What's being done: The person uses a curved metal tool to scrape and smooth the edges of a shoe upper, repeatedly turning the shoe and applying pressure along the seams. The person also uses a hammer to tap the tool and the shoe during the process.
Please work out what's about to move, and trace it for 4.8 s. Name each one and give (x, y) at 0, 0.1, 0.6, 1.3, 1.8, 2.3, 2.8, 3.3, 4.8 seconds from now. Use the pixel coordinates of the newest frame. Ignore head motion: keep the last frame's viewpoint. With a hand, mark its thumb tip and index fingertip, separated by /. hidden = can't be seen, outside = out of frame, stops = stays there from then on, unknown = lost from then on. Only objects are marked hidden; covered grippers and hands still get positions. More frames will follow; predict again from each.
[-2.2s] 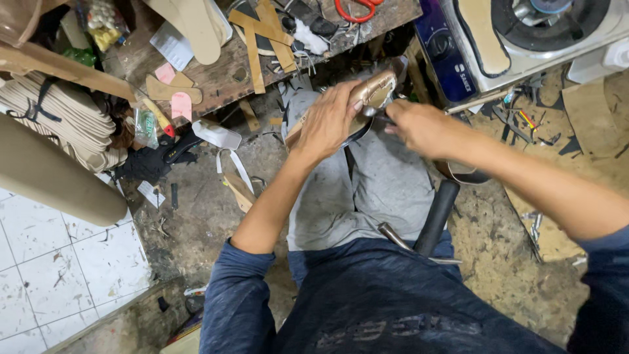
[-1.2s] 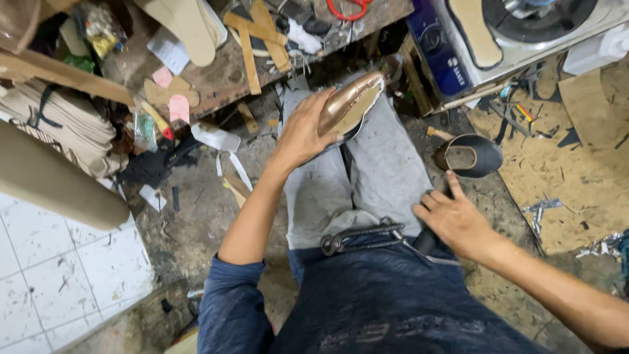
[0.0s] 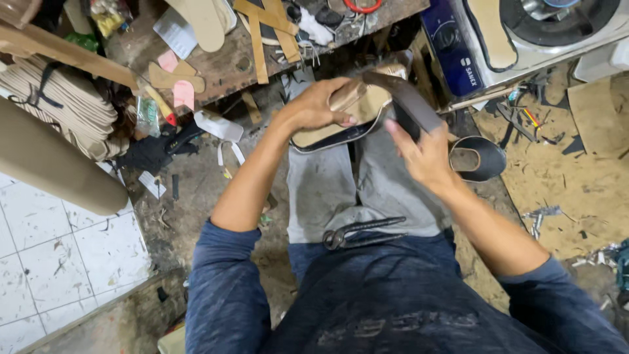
bronze shoe on a last: (358, 108) (356, 105) (356, 104) (354, 107) (347, 102) (351, 96) (355, 94) (345, 96) (343, 114)
black-handled hammer with curved metal head: (409, 112) (431, 124) (420, 96) (406, 124) (402, 118) (338, 131) (354, 137) (365, 126) (422, 189)
left hand: (351, 125)/(353, 85) (353, 125)/(353, 87) (353, 125)/(353, 85) (354, 122)/(353, 85) (323, 128)/(309, 101) (319, 126)/(308, 98) (320, 125)/(308, 98) (318, 127)/(307, 98) (318, 145)/(301, 112)
right hand: (396, 127)/(397, 119) (396, 124)/(397, 122) (400, 109)/(404, 106) (380, 131)/(383, 122) (391, 127)/(390, 121) (351, 142)/(356, 137) (356, 140)/(356, 133) (366, 133)/(371, 118) (427, 178)/(418, 173)

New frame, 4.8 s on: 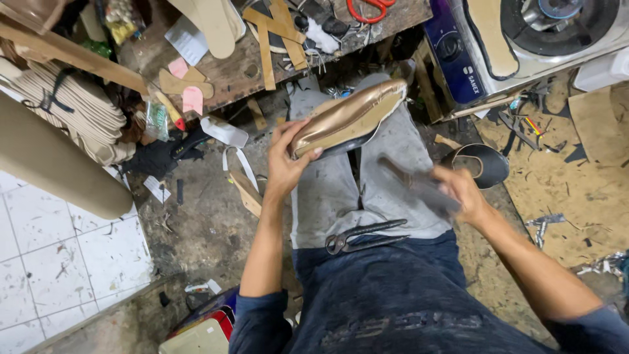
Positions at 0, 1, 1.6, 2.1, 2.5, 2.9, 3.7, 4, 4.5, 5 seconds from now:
bronze shoe on a last: (348, 120) (347, 113) (350, 113) (347, 103) (348, 95) (351, 95) (362, 90) (364, 88) (360, 98) (354, 106)
metal pincers: (364, 237) (353, 241) (368, 160) (359, 133) (357, 133) (382, 127) (391, 104) (397, 98) (385, 149) (365, 155)
black-handled hammer with curved metal head: (429, 191) (417, 226) stops
left hand: (323, 150)/(306, 117) (330, 128)/(331, 106) (335, 136)/(339, 114) (328, 119)/(337, 96) (344, 104)/(340, 83) (351, 106)/(347, 81) (366, 91)/(369, 64) (369, 88)/(373, 63) (372, 89)/(371, 66) (332, 150)/(338, 111)
right hand: (431, 183)/(422, 178) (353, 263)/(355, 243) (365, 171)/(360, 163) (353, 140)/(362, 136) (353, 137)/(363, 132) (373, 135)/(372, 129) (401, 123)/(402, 110) (402, 118)/(405, 108) (377, 159)/(379, 159) (360, 167)/(359, 164)

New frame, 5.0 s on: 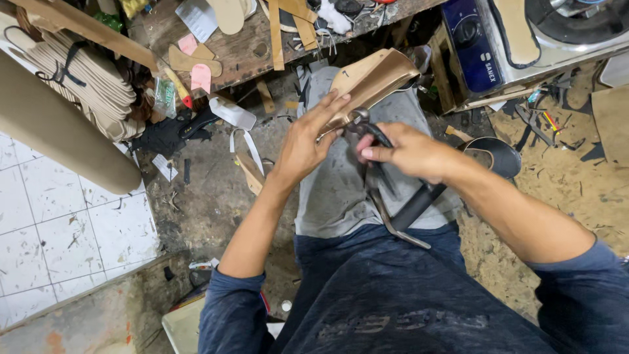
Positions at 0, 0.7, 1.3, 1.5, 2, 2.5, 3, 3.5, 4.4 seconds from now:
bronze shoe on a last: (364, 90) (366, 85) (368, 86) (367, 86) (370, 83) (366, 84) (367, 86) (362, 93) (384, 104)
metal pincers: (371, 142) (360, 133) (362, 132) (362, 127) (364, 124) (362, 123) (349, 231) (362, 224) (362, 224)
black-handled hammer with curved metal head: (412, 209) (412, 209) (412, 209) (412, 209) (412, 209) (412, 209) (412, 209) (433, 236) (401, 144)
left hand: (338, 135)/(346, 94) (337, 130)/(350, 90) (338, 109)/(344, 82) (338, 112)/(341, 84) (344, 108)/(345, 79) (345, 103)/(347, 75) (353, 102)/(344, 79) (342, 134)/(335, 91) (352, 133)/(350, 106)
right hand: (366, 153)/(365, 151) (354, 144)/(366, 135) (377, 143)/(376, 132) (372, 140)/(377, 129) (372, 139)/(379, 129) (366, 135)/(376, 126) (360, 230)/(356, 212) (449, 220)/(422, 212) (395, 146)/(402, 136)

